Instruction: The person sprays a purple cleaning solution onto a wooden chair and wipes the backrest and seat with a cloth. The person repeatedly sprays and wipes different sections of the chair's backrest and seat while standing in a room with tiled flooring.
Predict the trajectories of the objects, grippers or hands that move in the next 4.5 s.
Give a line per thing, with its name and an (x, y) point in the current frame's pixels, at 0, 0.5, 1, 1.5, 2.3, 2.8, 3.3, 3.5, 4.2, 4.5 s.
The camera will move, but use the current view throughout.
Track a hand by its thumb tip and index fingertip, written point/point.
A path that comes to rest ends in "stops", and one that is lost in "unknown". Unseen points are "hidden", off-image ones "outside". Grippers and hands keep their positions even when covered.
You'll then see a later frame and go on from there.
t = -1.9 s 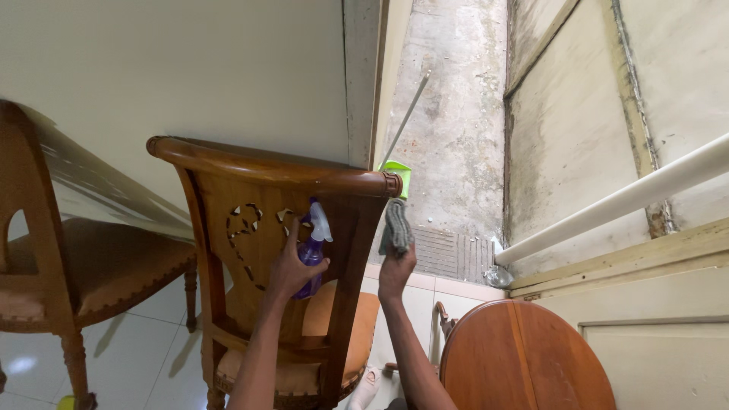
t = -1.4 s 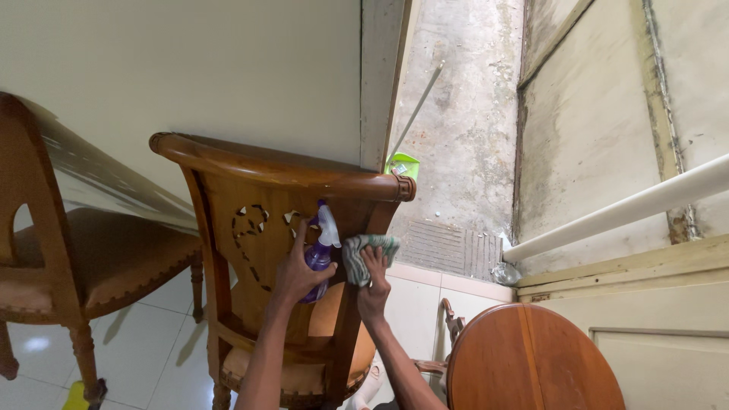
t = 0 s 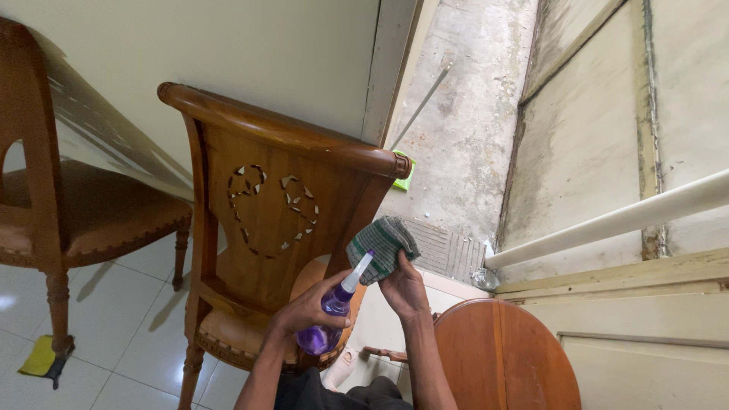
purple spray bottle: (335, 304) (320, 257) (321, 219) (321, 221) (325, 216) (322, 214) (320, 217) (318, 215) (318, 220) (312, 225)
green and gray striped cloth: (383, 247) (403, 229) (360, 237) (371, 208) (361, 233) (361, 230) (381, 182) (362, 218) (355, 237) (344, 272)
left hand: (347, 327)/(353, 271) (339, 270)/(318, 214) (336, 230)/(312, 183) (336, 233)/(313, 187) (340, 230)/(316, 181) (337, 229)/(315, 181) (335, 229)/(311, 183) (334, 228)/(311, 181) (334, 230)/(313, 184) (330, 237)/(307, 189)
right hand: (403, 251)/(391, 242) (399, 240)/(401, 229) (355, 255)/(354, 232) (363, 222)/(365, 206) (352, 249)/(353, 230) (346, 242)/(353, 226) (377, 199)/(377, 176) (350, 230)/(354, 215) (340, 250)/(345, 235) (344, 283)/(342, 265)

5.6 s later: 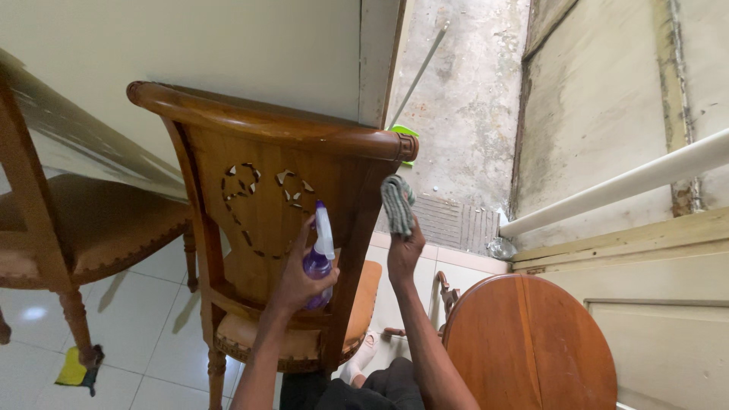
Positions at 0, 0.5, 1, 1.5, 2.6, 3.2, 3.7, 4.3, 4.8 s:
purple spray bottle: (319, 261) (310, 232) (314, 227) (315, 228) (304, 233) (298, 224) (290, 226) (290, 227) (293, 233)
green and gray striped cloth: (398, 205) (356, 252) (359, 244) (371, 198) (350, 265) (341, 266) (356, 191) (356, 204) (348, 269)
left hand: (337, 277)/(312, 217) (327, 244)/(300, 193) (328, 240)/(303, 188) (330, 240)/(304, 189) (323, 243)/(298, 195) (315, 233)/(289, 185) (307, 236)/(286, 185) (306, 238)/(288, 186) (308, 244)/(295, 191)
right hand: (393, 225)/(397, 210) (355, 278)/(348, 250) (345, 255)/(348, 239) (366, 219)/(364, 196) (342, 281)/(340, 262) (332, 277)/(332, 255) (351, 216)/(352, 186) (343, 218)/(363, 200) (333, 273)/(344, 265)

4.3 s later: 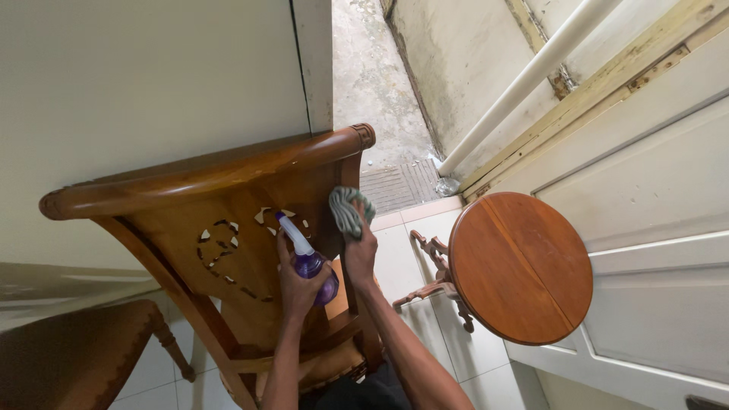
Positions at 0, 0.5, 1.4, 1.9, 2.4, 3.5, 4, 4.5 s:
purple spray bottle: (309, 262) (313, 266) (312, 260) (309, 262) (307, 269) (351, 344) (350, 348) (352, 363)
green and gray striped cloth: (351, 211) (365, 272) (349, 204) (357, 287) (343, 223) (365, 247) (375, 261) (370, 262)
left hand: (329, 263)/(285, 227) (332, 268)/(292, 228) (331, 267)/(290, 227) (326, 270)/(287, 227) (326, 276)/(289, 233) (370, 359)/(365, 297) (369, 359)/(354, 295) (372, 369)/(370, 317)
right hand: (346, 228)/(354, 204) (355, 283)/(359, 271) (344, 225)/(352, 200) (351, 305)/(357, 281) (334, 241)/(343, 215) (383, 257)/(370, 244) (393, 265)/(374, 253) (388, 272)/(377, 255)

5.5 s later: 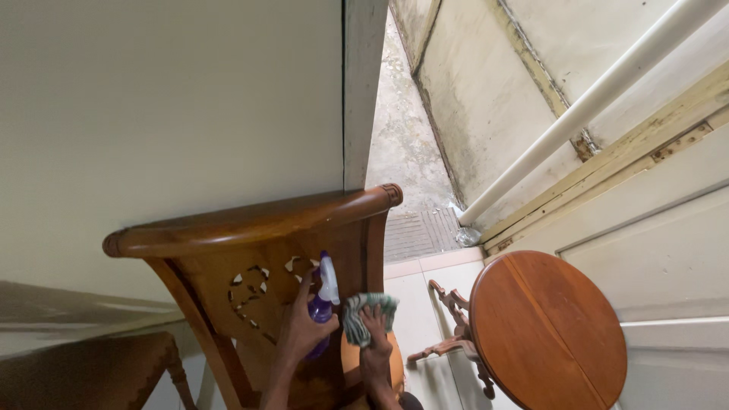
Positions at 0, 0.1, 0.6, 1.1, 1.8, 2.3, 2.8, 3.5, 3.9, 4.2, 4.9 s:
purple spray bottle: (322, 306) (321, 312) (325, 334) (317, 318) (317, 321) (315, 315) (315, 320) (315, 316) (327, 336) (357, 355) (351, 354)
green and gray striped cloth: (369, 315) (370, 316) (373, 321) (369, 254) (373, 270) (367, 281) (376, 328) (374, 315) (376, 269) (385, 283) (406, 296)
left hand: (336, 318)/(307, 268) (336, 323)/(307, 274) (341, 340)/(310, 289) (336, 331)/(304, 282) (337, 331)/(306, 283) (336, 326)/(302, 277) (335, 327)/(303, 277) (333, 325)/(303, 277) (341, 352)/(321, 290) (373, 376)/(362, 309) (373, 371)/(348, 309)
right hand: (364, 331)/(359, 308) (365, 329)/(361, 310) (359, 304)/(359, 284) (362, 269)/(363, 250) (368, 287)/(366, 269) (365, 297)/(361, 279) (376, 335)/(378, 315) (366, 328)/(377, 307) (379, 277)/(374, 263) (401, 290)/(394, 276) (422, 300)/(415, 286)

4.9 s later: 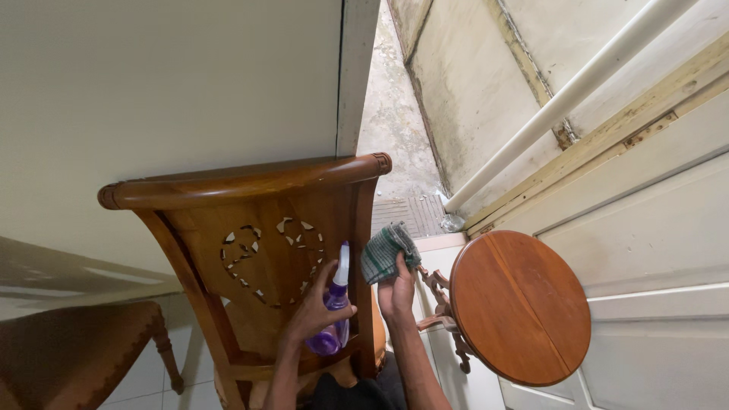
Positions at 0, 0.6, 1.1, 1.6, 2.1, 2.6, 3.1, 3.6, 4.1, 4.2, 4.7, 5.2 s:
purple spray bottle: (335, 301) (354, 283) (353, 284) (339, 250) (333, 248) (330, 249) (328, 246) (323, 247) stops
green and gray striped cloth: (388, 252) (386, 252) (384, 214) (370, 247) (369, 248) (364, 245) (363, 207) (358, 253) (365, 192) (364, 203) (370, 188) (364, 214)
left hand: (354, 314)/(334, 262) (377, 280)/(360, 260) (375, 284)/(334, 250) (358, 250)/(316, 219) (353, 248)/(308, 222) (350, 247)/(305, 220) (349, 251)/(306, 223) (345, 252)/(308, 217) stops
right hand: (403, 255)/(397, 243) (404, 252)/(385, 247) (385, 229)/(388, 209) (364, 262)/(360, 245) (361, 262)/(358, 247) (358, 261)/(355, 246) (363, 227)/(357, 207) (351, 269)/(351, 251) (364, 212)/(368, 188) (365, 218)/(367, 197) (363, 212)/(370, 189) (361, 233)/(364, 205)

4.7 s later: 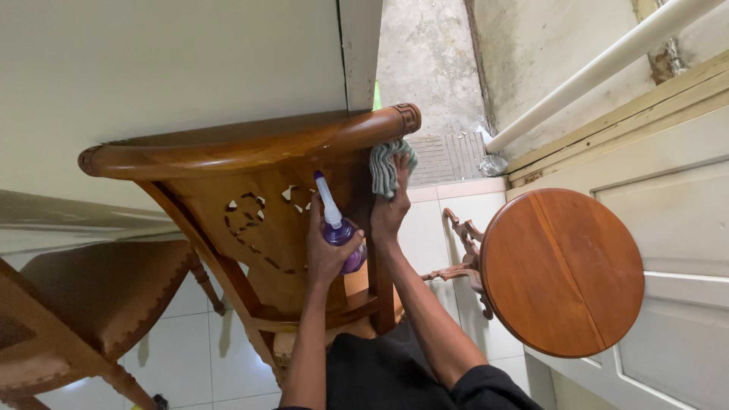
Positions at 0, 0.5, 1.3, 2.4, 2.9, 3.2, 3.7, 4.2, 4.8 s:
purple spray bottle: (338, 229) (334, 229) (338, 233) (343, 230) (320, 301) (347, 336) (384, 357) (377, 358) (372, 367)
green and gray striped cloth: (392, 164) (384, 192) (386, 171) (385, 254) (375, 221) (401, 263) (408, 276) (411, 275) (416, 312)
left hand: (361, 235)/(317, 192) (357, 235)/(315, 192) (362, 239)/(318, 196) (364, 237)/(325, 193) (346, 306)/(320, 274) (369, 347)/(351, 299) (406, 381)/(389, 310) (404, 379)/(381, 306) (393, 373)/(367, 315)
right hand: (382, 192)/(392, 166) (380, 213)/(384, 183) (385, 195)/(382, 168) (387, 275)/(373, 253) (381, 250)/(368, 217) (401, 271)/(394, 257) (432, 276)/(415, 266) (432, 273)/(418, 264) (431, 309)/(415, 299)

